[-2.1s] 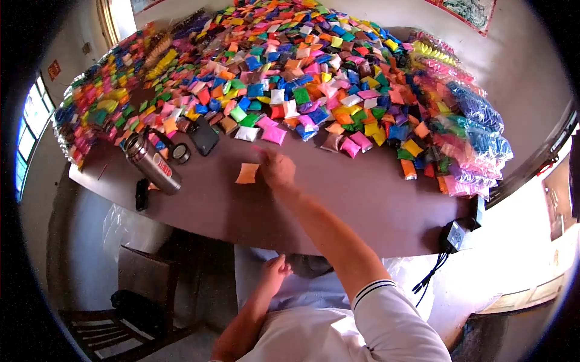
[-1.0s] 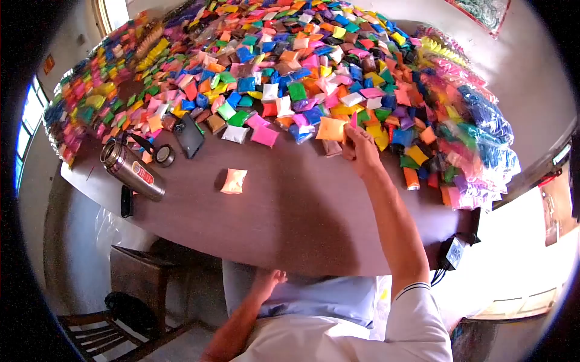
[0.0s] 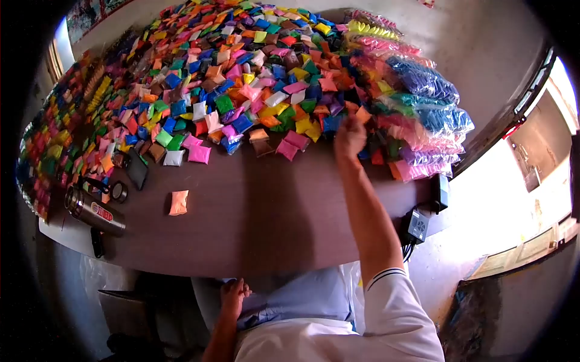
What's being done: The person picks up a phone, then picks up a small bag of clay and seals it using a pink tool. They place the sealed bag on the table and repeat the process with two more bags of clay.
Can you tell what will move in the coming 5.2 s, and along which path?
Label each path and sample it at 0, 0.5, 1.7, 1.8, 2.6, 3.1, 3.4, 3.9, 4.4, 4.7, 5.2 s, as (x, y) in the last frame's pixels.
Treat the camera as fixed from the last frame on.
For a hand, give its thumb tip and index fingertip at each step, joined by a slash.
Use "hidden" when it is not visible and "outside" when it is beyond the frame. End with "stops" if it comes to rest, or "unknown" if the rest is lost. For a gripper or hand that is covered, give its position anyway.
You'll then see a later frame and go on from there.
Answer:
pink plastic tool: hidden hidden (260, 244) (257, 250) (255, 263) (258, 259) (259, 259) (260, 254) (261, 254) (252, 267) (255, 266)
peach clay bag: (363, 115) (361, 114) (251, 263) (248, 267) (245, 273) (244, 272) (245, 272) (246, 270) (245, 272) (248, 283) (250, 277)
left hand: (241, 281)/(242, 288) (246, 277)/(248, 280) (246, 281)/(254, 294) (238, 279)/(248, 294) (241, 285)/(251, 297) (238, 284)/(249, 297) (239, 284)/(250, 298) (240, 283)/(250, 298) (236, 283)/(247, 299) (240, 288)/(255, 299) (240, 289)/(258, 293)
right hand: (345, 119)/(347, 118) (361, 118)/(368, 109) (250, 256)/(246, 257) (247, 263)/(242, 264) (240, 267)/(239, 275) (248, 267)/(247, 276) (248, 267)/(248, 277) (250, 259)/(249, 272) (258, 265)/(255, 274) (252, 283)/(244, 284) (242, 279)/(245, 285)

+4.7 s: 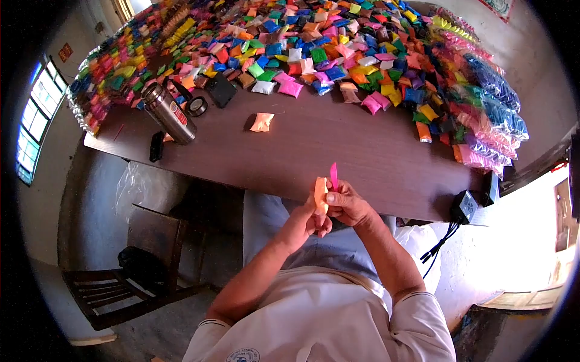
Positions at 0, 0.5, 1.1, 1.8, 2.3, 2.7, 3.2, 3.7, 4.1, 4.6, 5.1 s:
pink plastic tool: (333, 176) (337, 176) (343, 179) (345, 176) (342, 180) (343, 177) (339, 180) (340, 176) (351, 163) (322, 192) (339, 171)
right hand: (330, 190)/(318, 194) (321, 185)/(318, 196) (325, 184)/(320, 200) (326, 180)/(320, 194) (330, 186)/(322, 201) (333, 182)/(323, 197) (326, 187)/(320, 197) (325, 187)/(322, 193) (353, 158)/(350, 169) (328, 191)/(337, 190) (344, 172)/(351, 174)

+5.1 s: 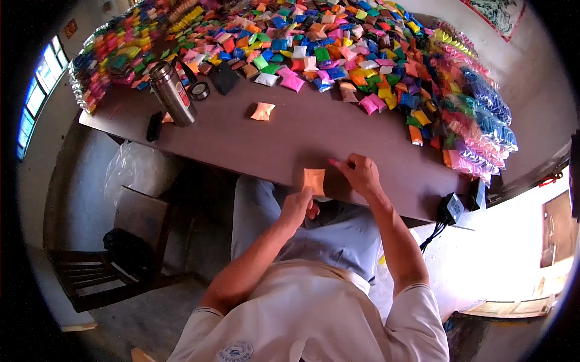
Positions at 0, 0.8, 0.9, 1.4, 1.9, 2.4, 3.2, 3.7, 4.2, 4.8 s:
pink plastic tool: (334, 163) (320, 162) (311, 172) (307, 170) (311, 178) (325, 160) (318, 157) (335, 155) (326, 167) (335, 185)
left hand: (309, 185)/(308, 206) (310, 183)/(309, 204) (311, 184)/(310, 204) (310, 179)/(310, 200) (312, 184)/(309, 205) (310, 186)/(308, 208) (315, 187)/(314, 205) (318, 190)/(319, 208) (313, 184)/(320, 198) (317, 186)/(320, 199)
right hand: (339, 164)/(346, 167) (325, 162)/(336, 164) (315, 171)/(327, 170) (307, 169)/(321, 164) (314, 176)/(329, 174) (330, 158)/(343, 161) (317, 162)/(331, 165) (330, 166)/(328, 165) (330, 172)/(331, 165) (339, 177)/(340, 182)

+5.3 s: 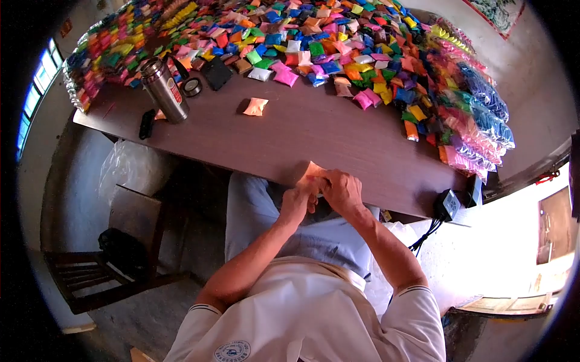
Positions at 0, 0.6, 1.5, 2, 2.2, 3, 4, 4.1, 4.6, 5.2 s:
pink plastic tool: (314, 178) (337, 157) (328, 152) (307, 168) (310, 161) (323, 167) (293, 120) (285, 111) (265, 96) (279, 81)
peach clay bag: (311, 176) (314, 177) (312, 177) (310, 178) (312, 177) (311, 176) (289, 127) (280, 119) (264, 104) (260, 99)
left hand: (310, 181)/(314, 196) (309, 183)/(312, 200) (311, 183)/(311, 199) (312, 180)/(316, 194) (312, 179)/(316, 192) (310, 179)/(310, 198) (295, 200)/(290, 216) (288, 195)/(286, 211) (289, 193)/(288, 200) (290, 195)/(289, 203)
right hand: (321, 177)/(324, 175) (343, 157)/(351, 163) (328, 153)/(341, 156) (312, 165)/(323, 165) (315, 159)/(326, 161) (324, 166)/(332, 168) (295, 127)/(298, 120) (286, 117)/(289, 111) (267, 103)/(269, 98) (279, 85)/(281, 84)

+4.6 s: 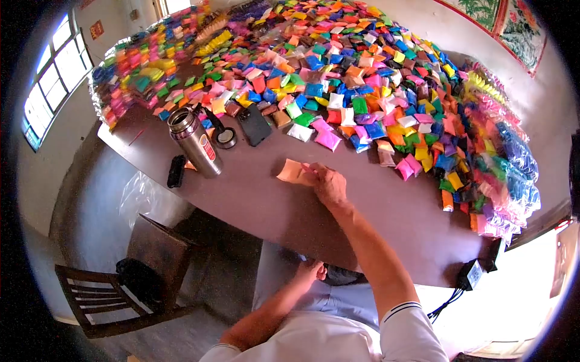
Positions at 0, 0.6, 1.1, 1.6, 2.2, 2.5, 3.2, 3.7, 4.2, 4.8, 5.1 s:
pink plastic tool: (308, 167) (324, 150) (405, 158) (465, 166) (460, 150) (479, 156) (426, 188) (404, 187) stops
peach clay bag: hidden hidden hidden hidden hidden (468, 153) (414, 197) (388, 194) stops
left hand: (323, 262)/(320, 268) (322, 263)/(321, 270) (323, 265)/(318, 272) (323, 265)/(313, 276) (343, 216)/(341, 231) (343, 215)/(340, 230) (356, 218)/(353, 234) (388, 200)/(383, 210) (383, 202)/(380, 214) (384, 206)/(381, 215) (385, 209)/(378, 221)
right hand: (309, 174)/(312, 169) (324, 155)/(325, 153) (322, 172)/(325, 169) (462, 172)/(465, 171) (461, 155)/(465, 147) (472, 157)/(470, 160) (414, 193)/(413, 195) (399, 190)/(391, 191) (392, 191)/(387, 194) stops

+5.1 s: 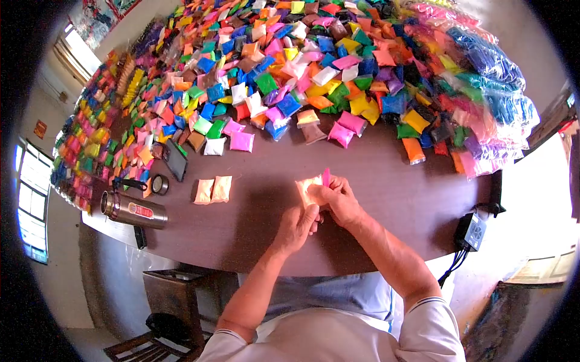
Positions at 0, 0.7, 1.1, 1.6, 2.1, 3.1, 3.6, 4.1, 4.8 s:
left hand: (314, 205)/(317, 217) (311, 204)/(314, 220) (311, 205)/(314, 224) (308, 205)/(313, 224) (314, 208)/(317, 225) (314, 208)/(316, 228) (315, 209)/(318, 226) (317, 209)/(317, 227) (314, 211)/(314, 232)
right hand: (313, 186)/(308, 193) (313, 188)/(309, 197) (312, 192)/(306, 198) (310, 192)/(306, 203) (311, 189)/(307, 200) (319, 180)/(310, 193) (308, 192)/(309, 208) (309, 193)/(309, 204) (311, 196)/(320, 205)

